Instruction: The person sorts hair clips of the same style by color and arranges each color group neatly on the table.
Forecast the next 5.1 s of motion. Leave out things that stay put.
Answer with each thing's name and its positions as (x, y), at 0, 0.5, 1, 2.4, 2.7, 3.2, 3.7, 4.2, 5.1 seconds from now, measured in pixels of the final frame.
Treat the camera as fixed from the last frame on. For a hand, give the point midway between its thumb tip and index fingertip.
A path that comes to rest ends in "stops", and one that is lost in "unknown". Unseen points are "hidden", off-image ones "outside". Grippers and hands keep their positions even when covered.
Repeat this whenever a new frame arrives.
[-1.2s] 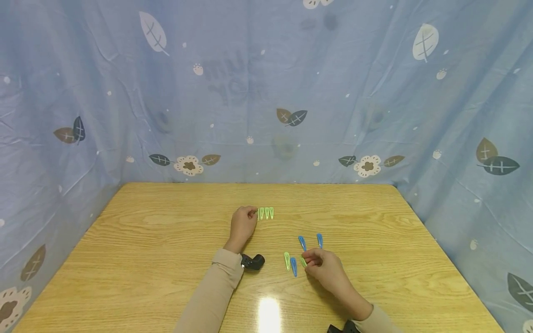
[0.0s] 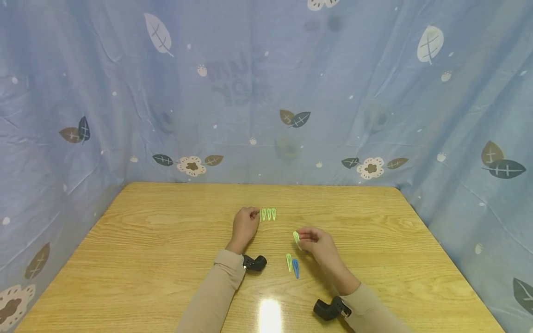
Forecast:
green hair clip: (297, 239) (286, 225) (281, 216) stops
right hand: (298, 240) (289, 225) (283, 216) (281, 213) (281, 212) (285, 213) (285, 229) (288, 248) (290, 259)

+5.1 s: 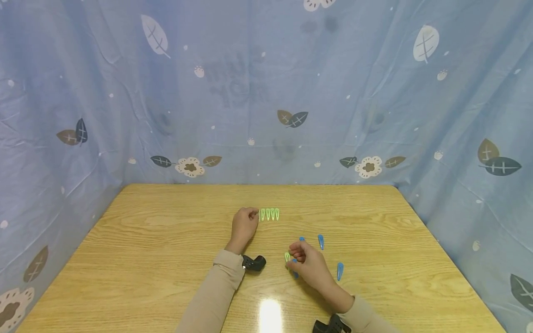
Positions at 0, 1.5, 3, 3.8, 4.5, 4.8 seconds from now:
green hair clip: (287, 258) (286, 253) (287, 247) (288, 224) (284, 214) (283, 213)
right hand: (289, 258) (289, 257) (290, 250) (290, 226) (286, 216) (285, 214)

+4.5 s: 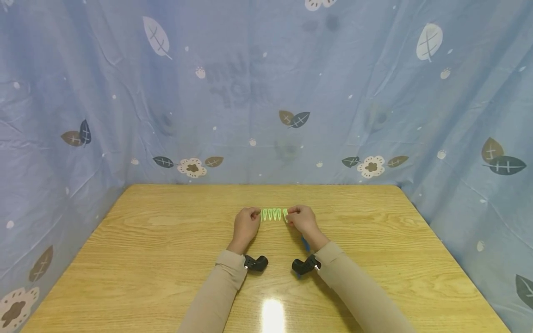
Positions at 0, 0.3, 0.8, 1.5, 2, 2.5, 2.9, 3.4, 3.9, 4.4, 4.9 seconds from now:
left hand: (261, 214) (261, 214) (261, 214) (261, 214) (262, 214) (269, 218) (293, 246) (302, 263) stops
right hand: (288, 216) (287, 214) (286, 215) (288, 214) (290, 215) (311, 225) (332, 241) (346, 263) (347, 269) stops

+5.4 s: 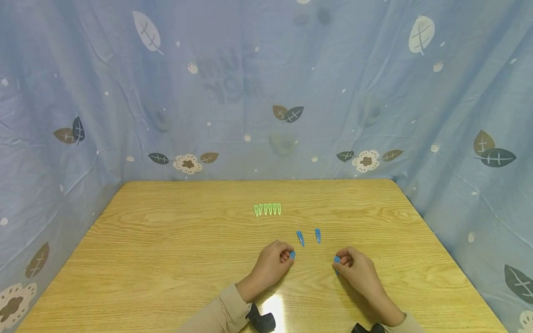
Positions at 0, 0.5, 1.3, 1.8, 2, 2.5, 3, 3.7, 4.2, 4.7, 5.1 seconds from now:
blue hair clip: (292, 256) (291, 254) (271, 234) (259, 224) stops
blue hair clip: (337, 261) (337, 261) (337, 261) (338, 261) (337, 261) (337, 261) (337, 261) (337, 261) (330, 256) (307, 244) (289, 234)
left hand: (294, 259) (293, 255) (272, 233) (261, 224) stops
right hand: (338, 263) (338, 263) (338, 263) (338, 263) (338, 263) (338, 264) (338, 264) (338, 263) (333, 257) (309, 243) (291, 232)

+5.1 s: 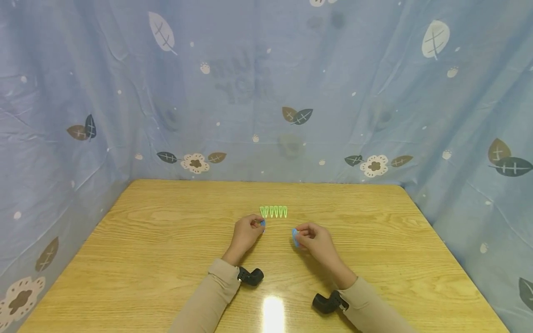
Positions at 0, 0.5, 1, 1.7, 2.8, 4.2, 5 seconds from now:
blue hair clip: (296, 237) (277, 227) (269, 226) stops
right hand: (297, 235) (279, 226) (271, 224) (270, 223) (286, 228) (327, 236) (328, 241)

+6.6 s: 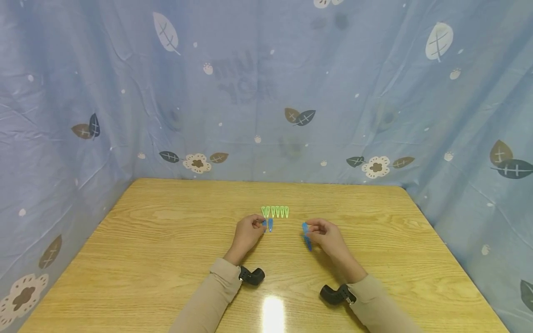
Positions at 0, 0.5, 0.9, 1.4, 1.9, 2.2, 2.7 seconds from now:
blue hair clip: (306, 229) (284, 224) (278, 224) stops
right hand: (308, 231) (286, 224) (281, 224) (280, 224) (279, 226) (279, 227) (286, 226)

